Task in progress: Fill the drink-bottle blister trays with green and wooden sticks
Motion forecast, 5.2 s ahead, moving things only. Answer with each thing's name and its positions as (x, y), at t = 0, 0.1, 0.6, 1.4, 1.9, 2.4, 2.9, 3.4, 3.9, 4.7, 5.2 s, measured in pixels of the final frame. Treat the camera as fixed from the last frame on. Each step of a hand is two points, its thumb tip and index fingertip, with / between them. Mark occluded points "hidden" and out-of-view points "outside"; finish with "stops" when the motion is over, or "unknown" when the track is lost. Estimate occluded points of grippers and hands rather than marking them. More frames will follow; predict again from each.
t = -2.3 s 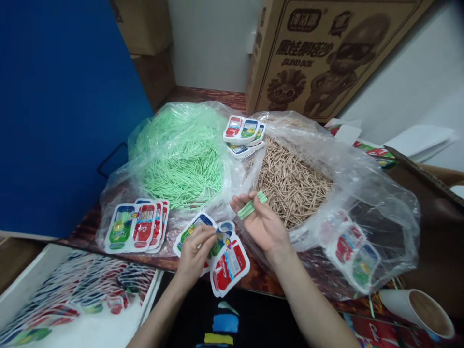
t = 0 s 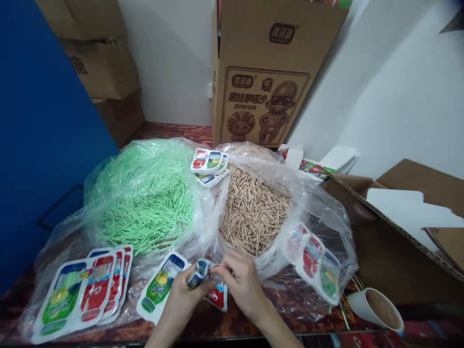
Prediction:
green and red twin-bottle pouch: (208, 280) (210, 279) (211, 285) (220, 291) (215, 289) (214, 289) (211, 291) (209, 290) (207, 290) (180, 279) (180, 282)
bunch of wooden sticks: hidden hidden hidden hidden (249, 225) (244, 218) (247, 243) (242, 250) (238, 248) (224, 264) (218, 278)
left hand: (216, 282)/(213, 278) (215, 279)/(212, 281) (210, 284)/(211, 291) (223, 291)/(228, 289) (219, 290)/(221, 291) (218, 290)/(216, 296) (216, 291)/(209, 299) (215, 290)/(206, 299) (213, 293)/(210, 298) (180, 280)/(178, 277) (181, 282)/(178, 278)
right hand: (213, 265)/(224, 280) (213, 266)/(223, 281) (234, 238)/(235, 240) (238, 248)/(236, 245) (246, 227)/(246, 230) (245, 225)/(248, 227) (241, 237)/(238, 235) (233, 240)/(234, 241) (228, 237)/(233, 241) (216, 268)/(214, 267) (214, 280)/(207, 282)

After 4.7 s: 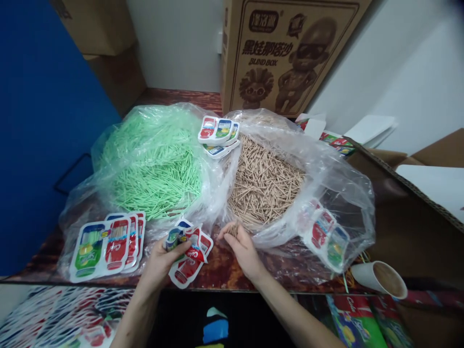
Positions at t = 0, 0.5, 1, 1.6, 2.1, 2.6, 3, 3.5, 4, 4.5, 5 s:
green and red twin-bottle pouch: (190, 243) (190, 245) (190, 244) (195, 245) (203, 248) (209, 250) (216, 251) (219, 249) (218, 250) (210, 239) (189, 240)
bunch of wooden sticks: (233, 232) (226, 244) (227, 239) (226, 239) (229, 236) (231, 232) (236, 226) (235, 221) (232, 223) (220, 228) hidden
left hand: (190, 243)/(188, 241) (190, 245)/(188, 241) (193, 243)/(190, 241) (197, 246)/(195, 244) (203, 250)/(203, 248) (210, 252)/(213, 249) (215, 251)/(218, 250) (220, 249)/(221, 248) (221, 253)/(218, 251) (208, 240)/(209, 242) (183, 240)/(185, 244)
right hand: (225, 235)/(223, 234) (222, 245)/(216, 247) (223, 240)/(214, 243) (222, 240)/(213, 243) (227, 238)/(217, 239) (229, 235)/(217, 235) (230, 227)/(225, 228) (235, 210)/(234, 212) (233, 210)/(232, 211) (226, 235)/(218, 220) (202, 244)/(193, 242)

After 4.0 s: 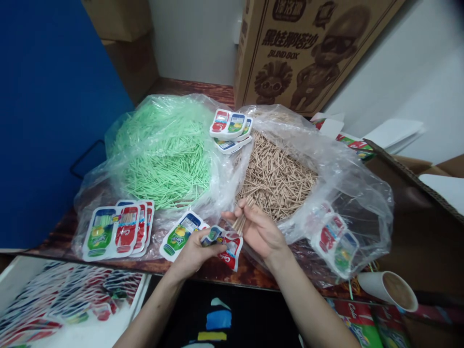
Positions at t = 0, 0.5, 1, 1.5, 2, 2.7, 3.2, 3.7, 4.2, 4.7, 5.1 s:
green and red twin-bottle pouch: (223, 244) (217, 232) (197, 232) (113, 234) (108, 230) stops
bunch of wooden sticks: (241, 218) (230, 222) hidden hidden hidden hidden hidden hidden hidden hidden hidden
bunch of green sticks: hidden hidden hidden hidden hidden (189, 182) (202, 196) (211, 214) (211, 215) (223, 217) (234, 215)
left hand: (227, 247)/(224, 245) (216, 233)/(217, 235) (191, 231)/(193, 235) (106, 221)/(103, 223) (94, 219)/(84, 209) (175, 184)/(168, 171) (184, 215)/(187, 222) (185, 243)/(188, 249) (201, 228)/(203, 233) (217, 252)/(215, 259) (221, 248)/(218, 248)
right hand: (244, 206)/(242, 207) (235, 230)/(228, 214) (212, 237)/(202, 234) (195, 188)/(190, 192) (187, 180)/(185, 180) (188, 169)/(195, 171) (192, 183)/(196, 185) (205, 213)/(208, 215) (203, 218)/(206, 220) (218, 217)/(218, 220) (225, 216)/(225, 220)

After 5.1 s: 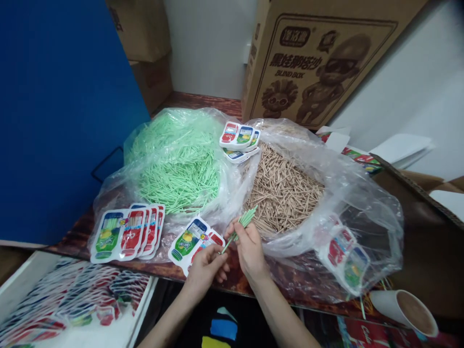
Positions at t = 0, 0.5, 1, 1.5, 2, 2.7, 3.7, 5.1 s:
green and red twin-bottle pouch: (196, 246) (196, 246) (201, 248) (200, 247) (198, 245) (197, 241) (205, 244) (224, 239)
bunch of green sticks: (244, 221) (241, 225) (236, 245) (236, 244) (235, 244) (235, 243) (209, 192) hidden
left hand: (231, 253)/(226, 254) (228, 247)/(230, 237) (197, 239)/(199, 229) (192, 230)/(192, 232) (187, 230)/(187, 232) (183, 227)/(188, 225) (191, 227)/(196, 228) (221, 239)/(220, 244)
right hand: (235, 222)/(235, 226) (232, 230)/(230, 231) (229, 245)/(224, 248) (229, 243)/(222, 246) (228, 244)/(222, 246) (229, 244)/(223, 246) (206, 176)/(208, 181) (237, 239)/(235, 242)

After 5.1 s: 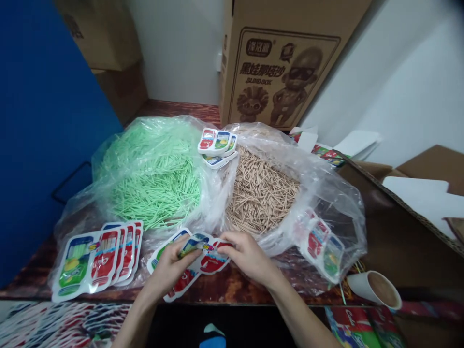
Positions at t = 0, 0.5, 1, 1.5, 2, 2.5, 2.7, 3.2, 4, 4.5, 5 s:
green and red twin-bottle pouch: (204, 252) (213, 263) (212, 264) (200, 255) (203, 259) (202, 263) (202, 261) (203, 261) (188, 256) (193, 260) (230, 266)
bunch of wooden sticks: hidden hidden hidden hidden hidden hidden (271, 183) (272, 168) (236, 243) (220, 251) (222, 253)
left hand: (202, 252)/(202, 257) (217, 261)/(214, 253) (216, 260)/(217, 254) (206, 251)/(205, 250) (208, 255)/(208, 252) (208, 259)/(207, 256) (207, 257)/(206, 254) (210, 256)/(208, 255) (193, 250)/(191, 245) (199, 253)/(198, 249) (223, 261)/(234, 260)
right hand: (218, 249)/(216, 253) (218, 245)/(229, 260) (223, 246)/(230, 261) (271, 202)/(267, 208) (267, 193)/(271, 191) (261, 189)/(263, 187) (262, 187)/(265, 191) (267, 172)/(269, 173) (229, 244)/(226, 246) (220, 251)/(216, 254) (214, 262)/(216, 267)

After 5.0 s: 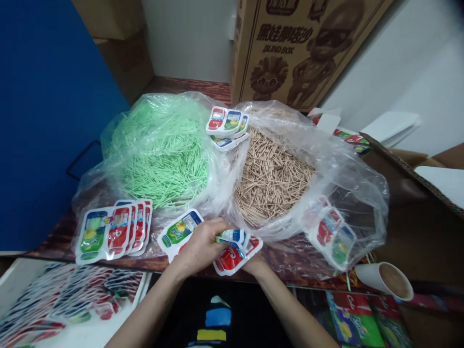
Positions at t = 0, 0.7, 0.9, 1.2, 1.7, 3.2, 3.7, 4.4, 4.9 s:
green and red twin-bottle pouch: (236, 246) (191, 225) (191, 226) (191, 229) (192, 233) (212, 234) (209, 232) (212, 227) (210, 235)
bunch of wooden sticks: (228, 234) (231, 236) (230, 237) (229, 236) (229, 236) (224, 223) hidden hidden hidden
left hand: (230, 241)/(241, 241) (191, 221)/(189, 218) (191, 223)/(188, 219) (192, 224)/(190, 223) (194, 228)/(193, 226) (212, 233)/(213, 233) (209, 232)/(208, 233) (210, 230)/(207, 234) (210, 234)/(209, 237)
right hand: (220, 241)/(222, 246) (223, 235)/(216, 237) (222, 235)/(215, 237) (221, 235)/(214, 237) (221, 235)/(214, 237) (227, 225)/(220, 223) (227, 227)/(220, 222) (254, 187)/(252, 179) (228, 213)/(231, 205)

